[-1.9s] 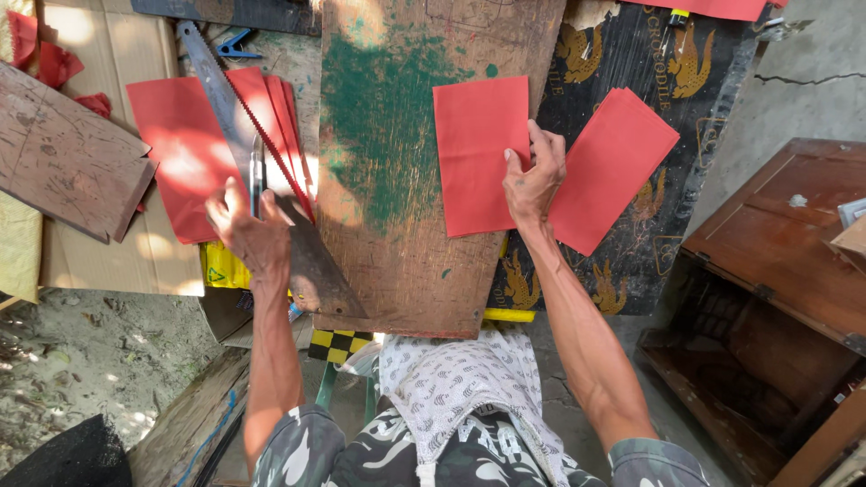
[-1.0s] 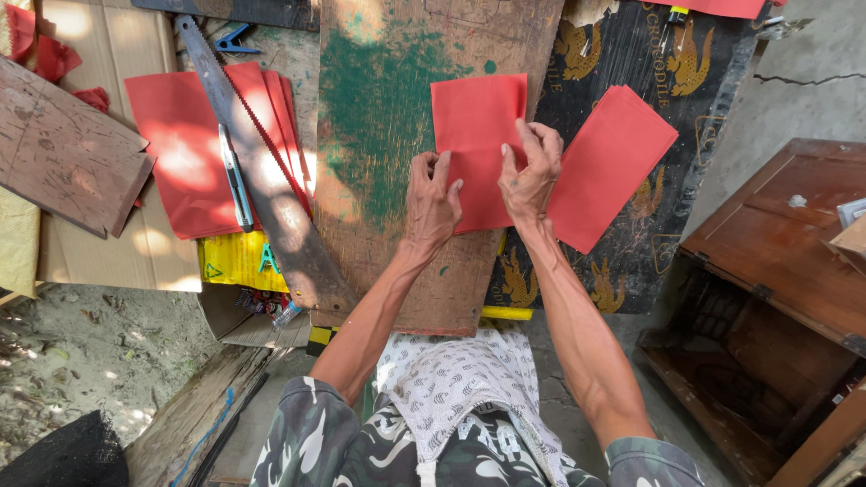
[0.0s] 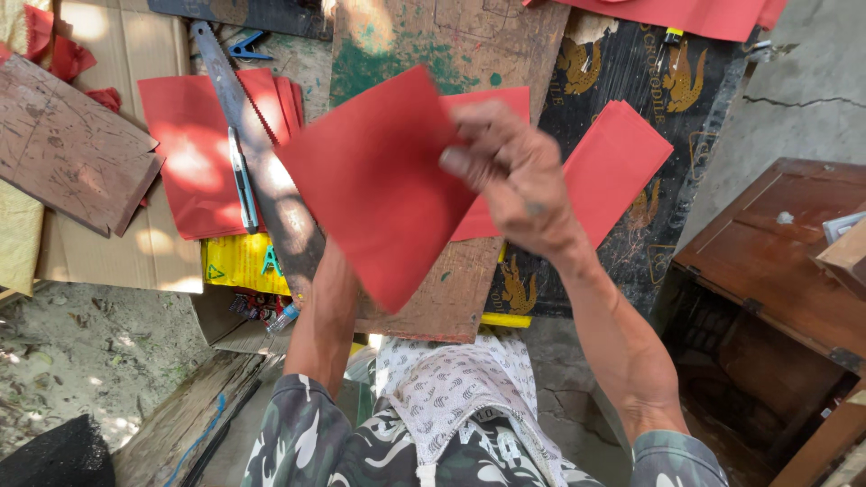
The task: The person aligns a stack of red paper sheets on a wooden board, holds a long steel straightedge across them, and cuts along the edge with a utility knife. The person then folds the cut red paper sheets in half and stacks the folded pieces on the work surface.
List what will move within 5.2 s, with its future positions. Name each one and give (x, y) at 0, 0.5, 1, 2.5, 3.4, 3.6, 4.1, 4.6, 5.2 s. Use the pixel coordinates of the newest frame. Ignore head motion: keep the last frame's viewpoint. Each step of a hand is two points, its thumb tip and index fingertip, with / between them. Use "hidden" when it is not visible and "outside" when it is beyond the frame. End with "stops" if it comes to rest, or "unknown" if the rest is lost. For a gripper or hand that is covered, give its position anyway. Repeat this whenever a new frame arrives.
folded red paper sheet: (379, 183) (449, 147) (443, 150) stops
left hand: (354, 133)/(396, 120) (412, 132)/(401, 115) (474, 157)/(465, 136) (461, 160)/(460, 143) (455, 146)/(461, 152) (454, 145)/(461, 152) (448, 144)/(459, 142) (466, 151)/(465, 144) (466, 150)/(468, 147)
right hand: (456, 163)/(457, 137) (489, 122)/(483, 108) (476, 133)/(474, 122) (462, 138)/(463, 132) (460, 139)/(463, 129) (460, 139)/(464, 128) (461, 145)/(472, 132) (469, 165)/(469, 132) (463, 162)/(467, 129)

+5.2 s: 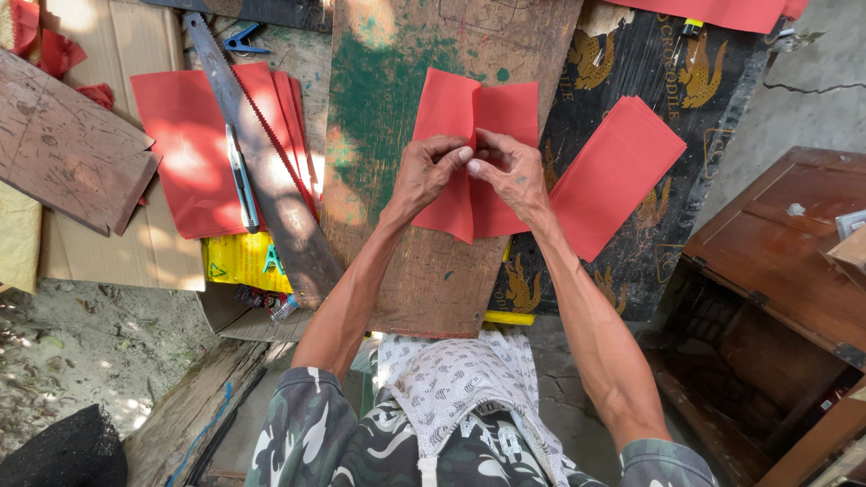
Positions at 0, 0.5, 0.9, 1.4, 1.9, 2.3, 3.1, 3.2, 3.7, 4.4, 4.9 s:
folded red paper sheet: (451, 154) (451, 154) (451, 154) (450, 153) (456, 154) (445, 133) (440, 123) (429, 121) stops
folded red paper sheet: (502, 161) (502, 161) (502, 161) (502, 161) (502, 161) (502, 161) (557, 184) (596, 196) (483, 130) stops
left hand: (470, 149)/(473, 145) (474, 149)/(476, 144) (471, 145)/(473, 144) (469, 150)/(471, 144) (465, 148)/(461, 149) (357, 90)/(353, 99) (353, 96)/(350, 83) (351, 96)/(346, 80) (433, 120)/(455, 118) (450, 133)/(458, 127) (410, 120)/(414, 126)
right hand: (468, 162)/(472, 127) (466, 164)/(471, 129) (464, 164)/(470, 131) (465, 163)/(466, 137) (472, 156)/(470, 136) (518, 121)/(525, 100) (584, 215)/(586, 190) (611, 224)/(616, 194) (445, 172)/(459, 127) (452, 164)/(470, 130) (515, 149)/(511, 148)

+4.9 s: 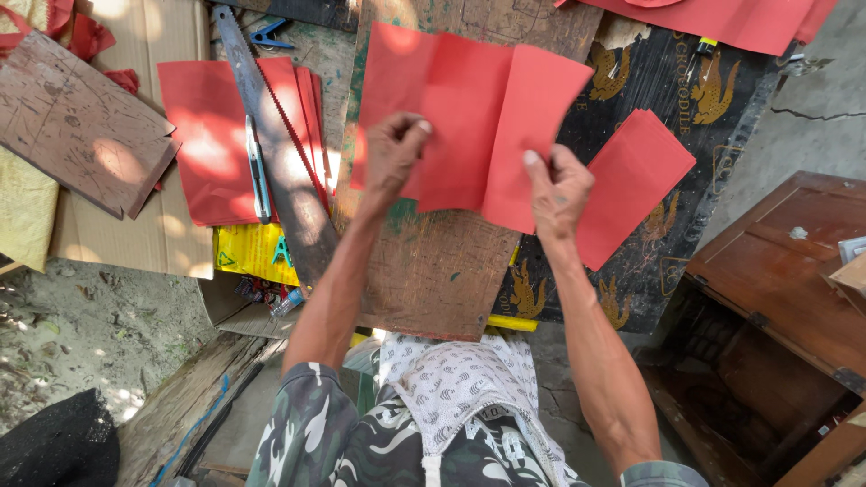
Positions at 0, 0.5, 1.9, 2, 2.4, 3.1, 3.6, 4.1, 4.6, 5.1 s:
folded red paper sheet: (498, 133) (455, 126) (448, 130) stops
folded red paper sheet: (625, 187) (625, 187) (625, 187) (625, 187) (636, 198) (631, 200) (653, 206) (628, 215) stops
left hand: (427, 121)/(430, 127) (362, 105)/(362, 111) (589, 205)/(598, 183) (587, 204)/(597, 181) (590, 202)/(597, 179) (611, 153)/(610, 132) (622, 170)/(610, 172) (619, 194)/(615, 182) (621, 190)/(618, 190) (621, 187)/(620, 192)
right hand: (527, 155)/(524, 154) (524, 156)/(531, 147) (651, 180)/(686, 161) (655, 174)/(689, 153) (653, 172)/(669, 169) (649, 176)/(664, 169) (651, 204)/(685, 175) (609, 217)/(629, 190) (604, 211)/(631, 182) (608, 211)/(632, 184)

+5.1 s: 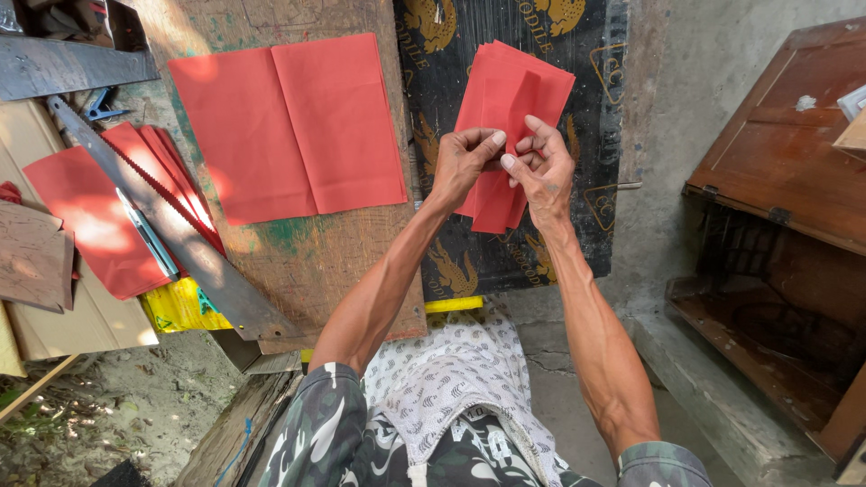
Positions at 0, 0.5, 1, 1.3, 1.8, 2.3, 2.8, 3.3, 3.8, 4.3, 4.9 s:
folded red paper sheet: (502, 153) (502, 152) (502, 152) (503, 153) (507, 164) (506, 163) (505, 161) (504, 161) (479, 159) (383, 135) (333, 149)
left hand: (505, 126)/(512, 131) (507, 123)/(514, 132) (509, 123)/(518, 133) (514, 125)/(519, 133) (532, 144)/(532, 140) (534, 150)/(532, 140) (530, 160)/(527, 139) (529, 161)/(528, 143) (488, 146)/(495, 147) (342, 171)/(353, 159) (313, 166)/(320, 165)
right hand: (505, 157)/(527, 117) (510, 155)/(528, 118) (516, 154)/(532, 118) (518, 155)/(532, 120) (535, 140)/(532, 137) (543, 138)/(532, 142) (546, 131)/(533, 145) (529, 136)/(529, 138) (499, 134)/(498, 137) (410, 144)/(408, 138) (360, 140)/(360, 136)

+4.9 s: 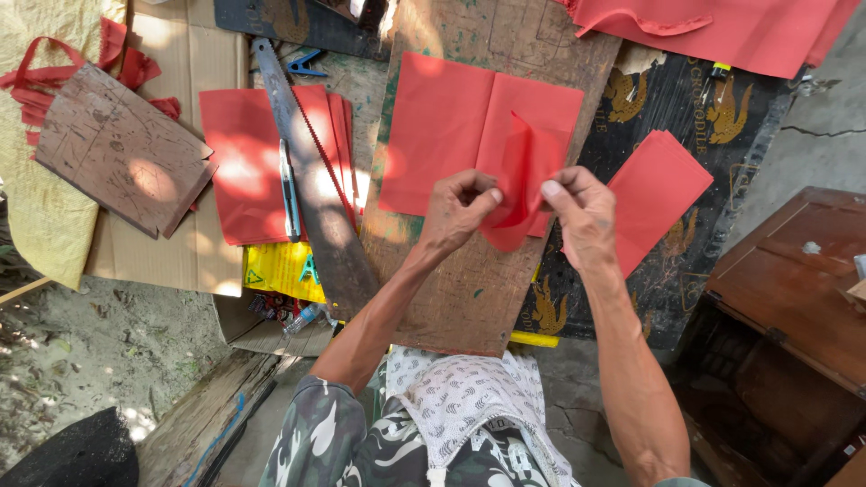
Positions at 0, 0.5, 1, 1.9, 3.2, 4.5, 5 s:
folded red paper sheet: (520, 183) (476, 152) stops
folded red paper sheet: (647, 200) (647, 200) (647, 200) (647, 200) (647, 200) (627, 215) (630, 217)
left hand: (493, 190)/(495, 190) (407, 123)/(402, 123) (401, 121)/(392, 114) (397, 118)/(384, 107) (616, 234)/(619, 218) (655, 220)/(646, 210) (650, 215)/(643, 211)
right hand: (553, 185)/(553, 181) (565, 143)/(568, 138) (552, 141)/(587, 115) (556, 145)/(589, 121) (672, 198)/(700, 179) (633, 237)/(649, 209) (626, 239)/(651, 207)

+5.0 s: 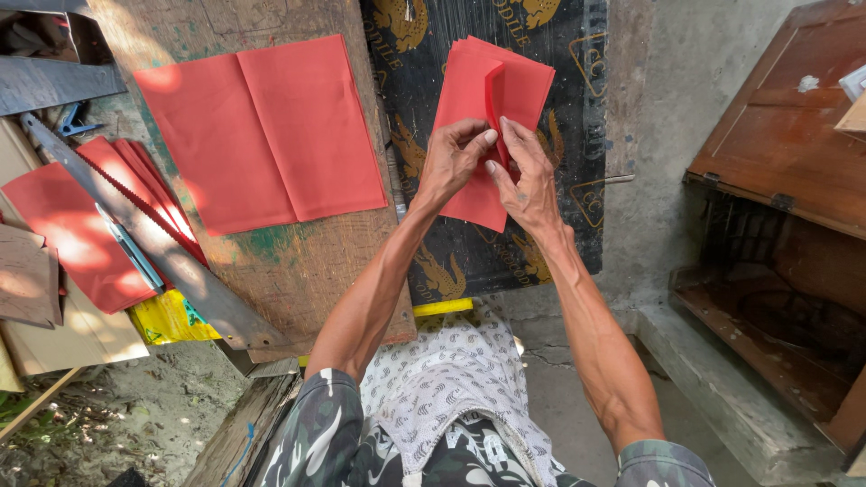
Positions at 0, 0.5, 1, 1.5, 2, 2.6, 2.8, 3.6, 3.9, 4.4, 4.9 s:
folded red paper sheet: (480, 139) (482, 139) (438, 142) (360, 183) (277, 126) (279, 125) (278, 128) (265, 136) stops
folded red paper sheet: (511, 116) (511, 116) (511, 116) (511, 116) (511, 116) (511, 116) (511, 116) (511, 116) (486, 132) stops
left hand: (499, 129)/(500, 126) (450, 131)/(447, 141) (394, 146)/(398, 137) (275, 182)/(243, 123) (190, 129)/(147, 103) (194, 128)/(153, 104) (195, 129)/(154, 107) (323, 154)/(306, 141) (487, 155)/(484, 127) (487, 151)/(483, 117) (487, 155)/(482, 119)
right hand: (491, 165)/(502, 119) (515, 145)/(527, 117) (510, 148)/(544, 105) (427, 160)/(427, 114) (354, 104)/(360, 70) (377, 110)/(391, 57) (374, 105)/(393, 55) (520, 102)/(534, 79) (518, 99)/(524, 60) (519, 104)/(517, 94) (514, 124)/(557, 73)

